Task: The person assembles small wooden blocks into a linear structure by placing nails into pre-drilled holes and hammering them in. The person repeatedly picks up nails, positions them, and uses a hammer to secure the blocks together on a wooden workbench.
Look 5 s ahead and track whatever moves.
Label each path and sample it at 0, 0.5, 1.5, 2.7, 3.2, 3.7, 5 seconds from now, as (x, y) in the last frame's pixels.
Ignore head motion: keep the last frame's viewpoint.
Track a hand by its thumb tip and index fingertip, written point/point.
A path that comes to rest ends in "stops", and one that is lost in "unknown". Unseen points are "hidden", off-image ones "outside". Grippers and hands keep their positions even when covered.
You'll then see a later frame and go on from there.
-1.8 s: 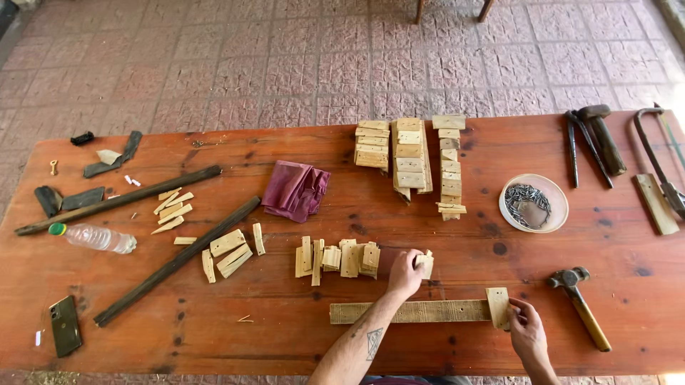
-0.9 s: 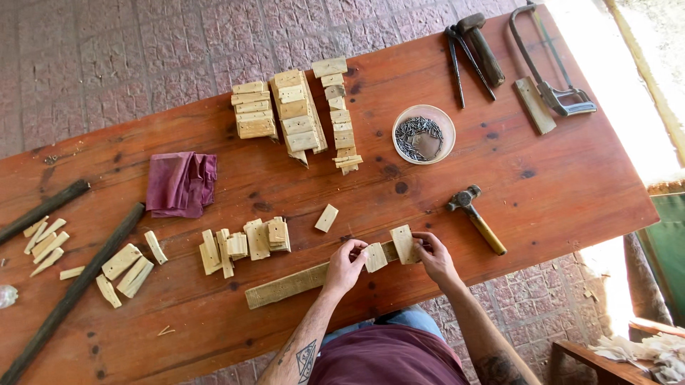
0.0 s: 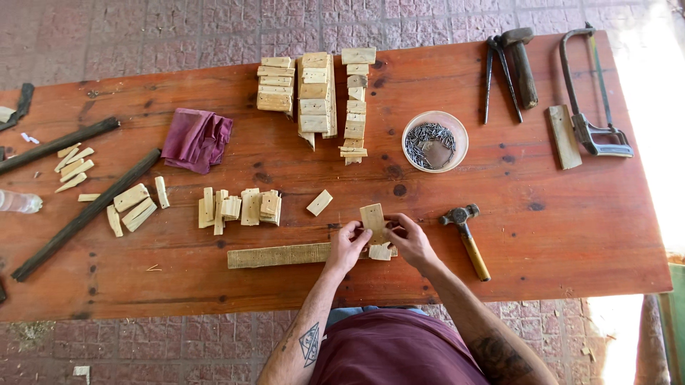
large drilled wooden block: (374, 222) (346, 231) (387, 245) stops
left hand: (372, 231)/(369, 227) (342, 237)/(340, 235) (380, 253)/(376, 234) stops
right hand: (385, 228)/(386, 213) (364, 246)/(362, 215) (397, 248)/(397, 240) (423, 154)/(423, 150) (421, 157)/(420, 152) (426, 162)/(425, 153) (399, 211)/(398, 208)

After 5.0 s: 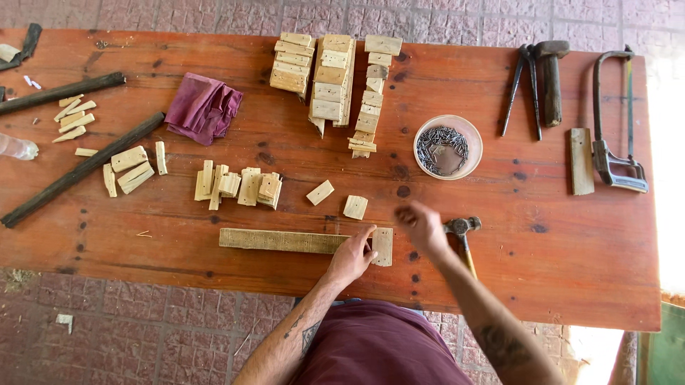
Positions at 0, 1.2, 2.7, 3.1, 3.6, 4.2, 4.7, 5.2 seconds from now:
yellow-handled ball-peen hammer: (464, 245) (464, 245) (463, 245) (460, 242) (406, 266) (403, 264) (407, 263) (409, 264)
left hand: (375, 255)/(376, 228) (385, 249)/(382, 244) stops
right hand: (401, 213)/(400, 210) (389, 252)/(384, 248) (447, 246)/(457, 240) (450, 251)/(463, 251) (396, 278)/(408, 279) (397, 273)/(411, 284) stops

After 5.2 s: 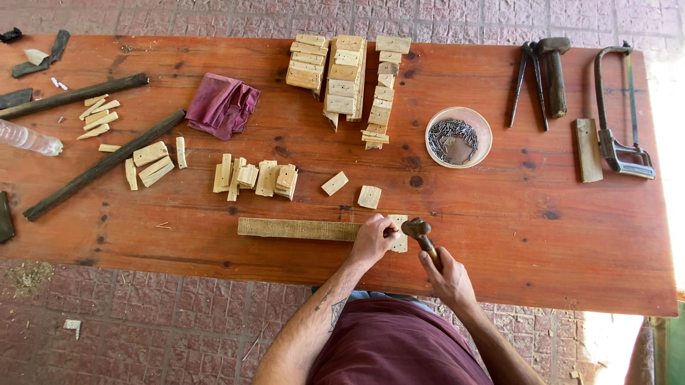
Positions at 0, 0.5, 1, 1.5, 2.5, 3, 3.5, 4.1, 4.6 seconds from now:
yellow-handled ball-peen hammer: (427, 246) (435, 246) (444, 245) (486, 239) (499, 240) stops
small metal nail: (395, 231) (402, 229) (434, 211) (434, 211) (415, 222) (406, 227) (398, 232) stops
left hand: (396, 235)/(395, 233) (393, 237)/(393, 231) (401, 229)/(400, 227) (396, 243)/(398, 215) (395, 247)/(398, 216) (396, 250)/(399, 218) (397, 250)/(398, 218) (399, 239)/(399, 233) (399, 236)/(399, 234)
right hand: (418, 256)/(426, 266) (425, 254)/(431, 268) (436, 252)/(439, 268) (476, 250)/(486, 249) (433, 214)/(434, 203) (404, 231)/(403, 226) (400, 235)/(399, 233) (399, 236)/(400, 231) (405, 232)/(409, 228)

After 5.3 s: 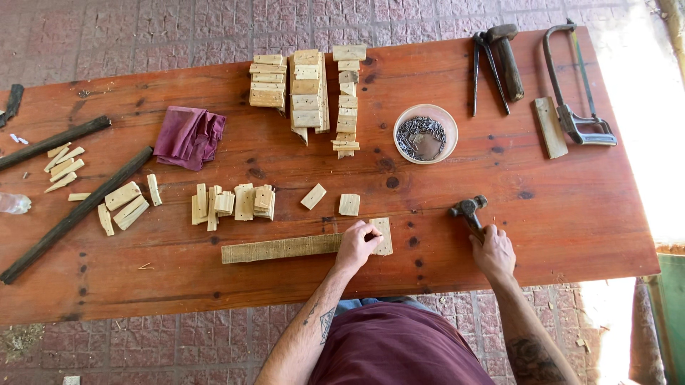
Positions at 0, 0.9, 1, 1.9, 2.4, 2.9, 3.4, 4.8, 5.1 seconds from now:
yellow-handled ball-peen hammer: (475, 225) (402, 246) (402, 246) (403, 245) (410, 242) (400, 242) (396, 247) (432, 254) (438, 248)
left hand: (380, 239)/(379, 236) (379, 236)/(376, 240) (380, 234)/(378, 235) (379, 234)/(378, 236) (382, 245)/(373, 211) (381, 253)/(373, 214) (382, 248)/(375, 214) (383, 253)/(374, 217) (381, 254)/(373, 218)
right hand: (467, 237)/(483, 233) (402, 255)/(416, 266) (401, 256)/(417, 266) (402, 256)/(418, 266) (408, 253)/(420, 266) (399, 254)/(417, 266) (396, 257)/(409, 264) (423, 261)/(437, 260) (430, 254)/(448, 253)

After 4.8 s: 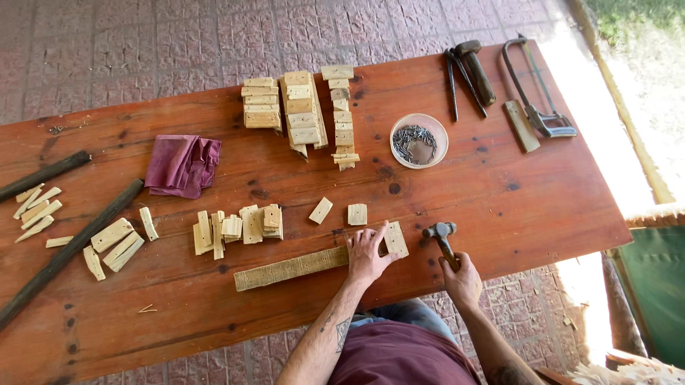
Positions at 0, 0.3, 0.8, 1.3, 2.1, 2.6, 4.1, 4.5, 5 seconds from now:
yellow-handled ball-peen hammer: (446, 249) (448, 243) (449, 246) (449, 246) (449, 246) (449, 246) (449, 246) (448, 242) (425, 252)
left hand: (400, 255)/(386, 222) (399, 256)/(385, 223) (396, 256)/(384, 222) (395, 257)/(383, 221) (390, 249)/(388, 234) (390, 244)/(389, 239) stops
right hand: (438, 258)/(450, 255) (441, 251)/(456, 248) (391, 239)/(395, 235) (391, 242)/(393, 237) (396, 241)/(395, 237) (391, 243)/(395, 237) (408, 241)/(407, 238) (441, 255)/(454, 250) (419, 257)/(424, 258)

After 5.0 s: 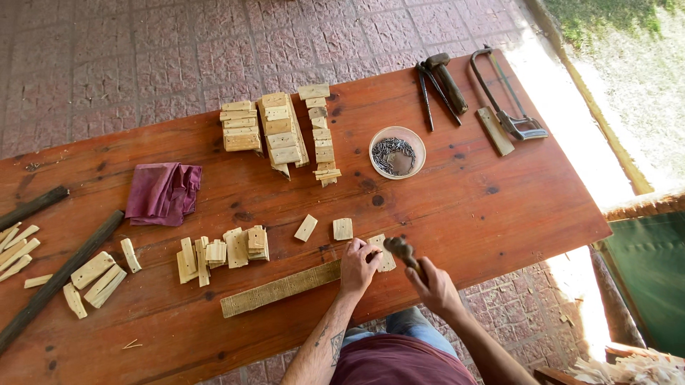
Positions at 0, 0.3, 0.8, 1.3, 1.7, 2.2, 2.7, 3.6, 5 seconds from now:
small square wooden block: (342, 229) (342, 229) (342, 229) (342, 229) (342, 229) (342, 229) (342, 229) (342, 229) (360, 260)
yellow-handled ball-peen hammer: (412, 264) (407, 268) (408, 266) (411, 265) (410, 265) (400, 265) (404, 262) (403, 259) (445, 249)
left hand: (380, 254)/(379, 253) (379, 251)/(379, 251) (380, 254)/(379, 253) (381, 254)/(377, 252) (387, 270)/(371, 235) (386, 271)/(371, 234) (388, 269)/(371, 234) (386, 271)/(371, 235) (358, 277)/(356, 251)
right hand: (407, 270)/(413, 271) (401, 275)/(412, 283) (401, 273)/(408, 280) (405, 273)/(411, 280) (405, 272)/(411, 280) (398, 272)/(406, 279) (399, 270)/(409, 277) (398, 267)/(405, 273) (439, 262)/(449, 253)

